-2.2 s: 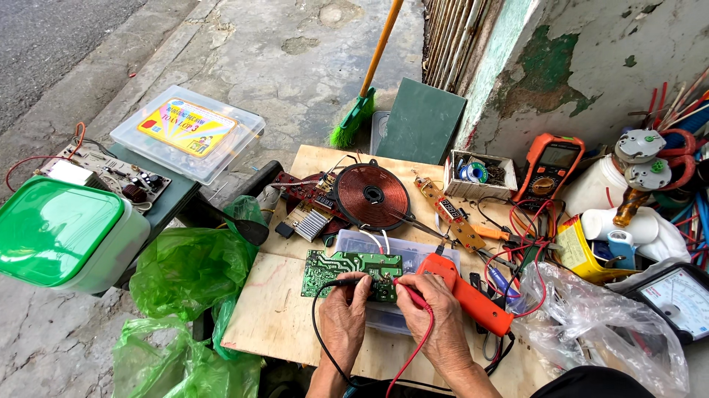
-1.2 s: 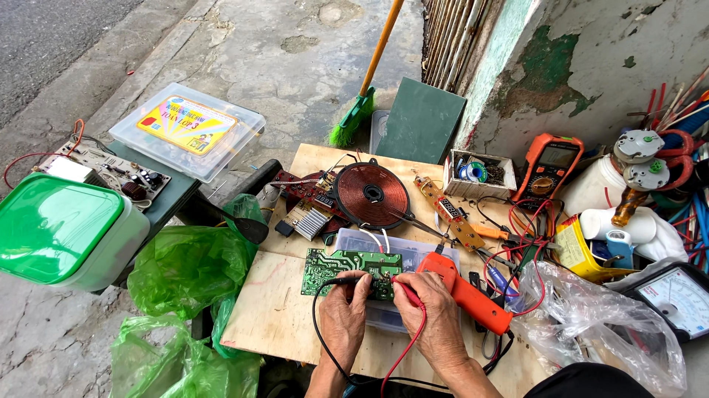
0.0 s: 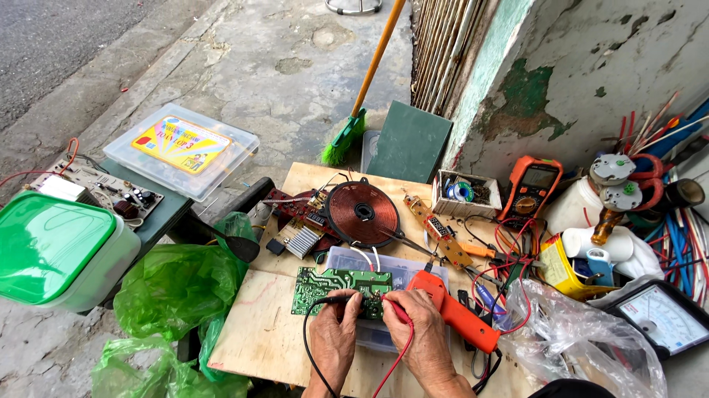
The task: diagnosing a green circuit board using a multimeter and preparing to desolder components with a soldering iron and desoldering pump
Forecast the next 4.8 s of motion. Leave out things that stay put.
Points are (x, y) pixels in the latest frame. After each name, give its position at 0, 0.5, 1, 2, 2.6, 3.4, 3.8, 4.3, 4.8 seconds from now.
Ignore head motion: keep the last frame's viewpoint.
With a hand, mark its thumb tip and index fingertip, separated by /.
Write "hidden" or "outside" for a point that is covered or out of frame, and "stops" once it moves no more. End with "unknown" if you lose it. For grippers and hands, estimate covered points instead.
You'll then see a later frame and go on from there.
black multimeter probe: (339, 300) (338, 300) (339, 299) (337, 299) (329, 310) (330, 337) (321, 329) (313, 327) (314, 326)
red multimeter probe: (398, 310) (397, 310) (400, 311) (400, 314) (419, 310) (404, 316) (408, 313) (391, 317) (393, 317)
left hand: (356, 296)/(359, 306) (356, 297)/(359, 302) (356, 296)/(359, 299) (355, 296)/(358, 300) (345, 303)/(352, 304) (343, 317)/(349, 335) (332, 315)/(336, 325) (326, 314)/(327, 327) (327, 313)/(331, 327)
right hand: (384, 305)/(385, 302) (384, 305)/(384, 301) (386, 306)/(384, 301) (383, 309)/(382, 302) (402, 305)/(400, 302) (385, 312)/(383, 307) (390, 307)/(387, 308) (378, 316)/(374, 309) (379, 315)/(376, 310)

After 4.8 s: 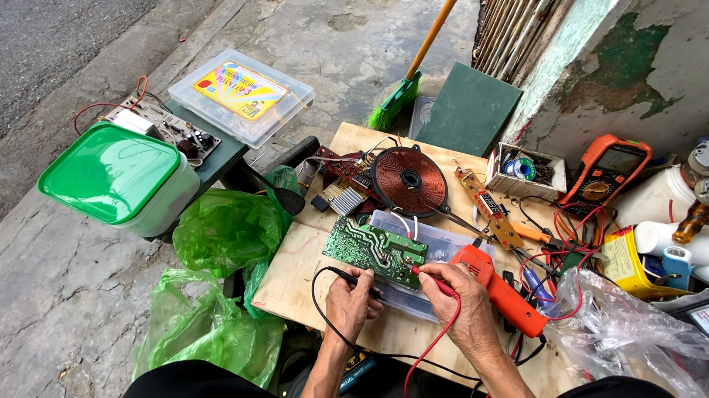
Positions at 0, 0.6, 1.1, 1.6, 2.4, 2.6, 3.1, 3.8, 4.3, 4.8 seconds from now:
black multimeter probe: (356, 281) (355, 281) (355, 282) (356, 282) (355, 281) (355, 282) (355, 281) (356, 282) (359, 281) (415, 272)
left hand: (370, 271)/(371, 284) (370, 271)/(372, 285) (370, 271)/(372, 285) (370, 271)/(373, 284) (371, 271)/(374, 285) (371, 271)/(373, 285) (372, 271)/(373, 285) (372, 270)/(374, 285) (379, 272)/(378, 286) (401, 269)/(405, 235)
right hand: (423, 279)/(420, 274) (425, 280)/(421, 274) (428, 278)/(425, 277) (428, 278)/(425, 278) (426, 279)/(423, 277) (425, 278)/(422, 277) (420, 279)/(420, 276) (420, 278)/(418, 274) (423, 275)/(419, 266) (406, 282)/(402, 267)

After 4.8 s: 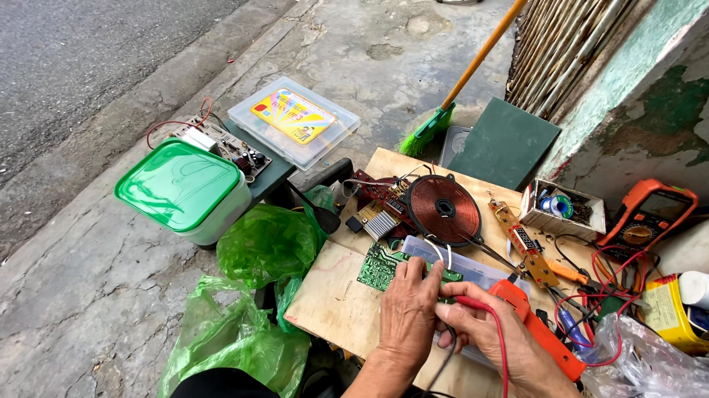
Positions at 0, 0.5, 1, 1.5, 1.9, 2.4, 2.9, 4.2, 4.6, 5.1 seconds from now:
green circuit board: (399, 272) (416, 284) (422, 285) (419, 294) (415, 292) (413, 289) (413, 290) (423, 285) (450, 273) (510, 272)
black multimeter probe: (448, 301) (484, 254) (478, 257) (455, 258) (457, 238) (457, 234) (456, 235) (463, 239) (464, 236) (519, 232)
red multimeter probe: (472, 303) (518, 271) (504, 272) (473, 268) (483, 258) (484, 255) (483, 256) (488, 258) (493, 257) (548, 265)
left hand: (433, 296)/(440, 263) (374, 250)/(381, 253) (381, 264)/(386, 262) (376, 285)/(381, 278) (369, 291)/(375, 285) (367, 294)/(373, 294) (362, 285)/(373, 288) (371, 277)/(384, 272) (451, 264)/(445, 246) (523, 270)/(509, 251)
right hand: (438, 310)/(434, 294) (493, 274)/(490, 256) (480, 276)/(481, 261) (460, 271)/(459, 260) (466, 258)/(463, 242) (465, 252)/(464, 237) (465, 254)/(463, 239) (470, 257)/(468, 243) (471, 257)/(472, 240) (525, 259)/(529, 245)

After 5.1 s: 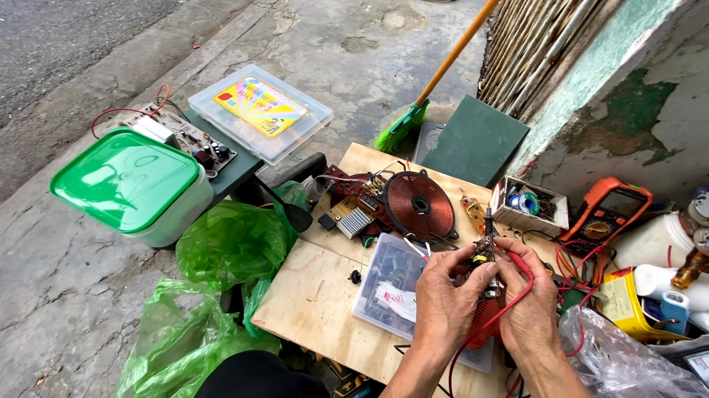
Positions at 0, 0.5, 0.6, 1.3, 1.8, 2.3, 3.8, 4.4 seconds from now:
green circuit board: (481, 269) (498, 276) (501, 279) (479, 279) (390, 281) (392, 271) (381, 272) (381, 272)
black multimeter probe: (490, 228) (508, 238) (511, 242) (491, 236) (453, 245) (432, 281) (360, 274) (359, 277)
red multimeter probe: (516, 261) (532, 270) (535, 274) (518, 266) (484, 266) (460, 297) (455, 298) (449, 299)
left hand: (493, 267)/(480, 247) (520, 279)/(499, 253) (524, 282)/(502, 257) (507, 276)/(482, 253) (341, 279)/(342, 263) (343, 261)/(341, 245) (375, 267)/(384, 265) (370, 270)/(379, 266)
right hand: (495, 255)/(498, 241) (509, 273)/(514, 251) (510, 275)/(512, 255) (491, 263)/(497, 248) (457, 264)/(459, 252) (437, 300)/(440, 284) (443, 297)/(437, 285) (436, 297)/(431, 292)

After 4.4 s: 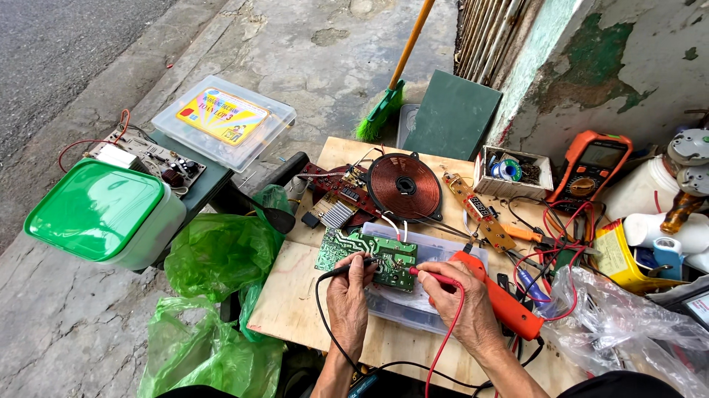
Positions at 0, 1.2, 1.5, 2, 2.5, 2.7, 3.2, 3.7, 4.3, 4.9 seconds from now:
black multimeter probe: (347, 269) (357, 269) stops
left hand: (356, 260)/(366, 255) (371, 260)/(377, 262) (372, 261)/(377, 263) (374, 263)/(380, 264) stops

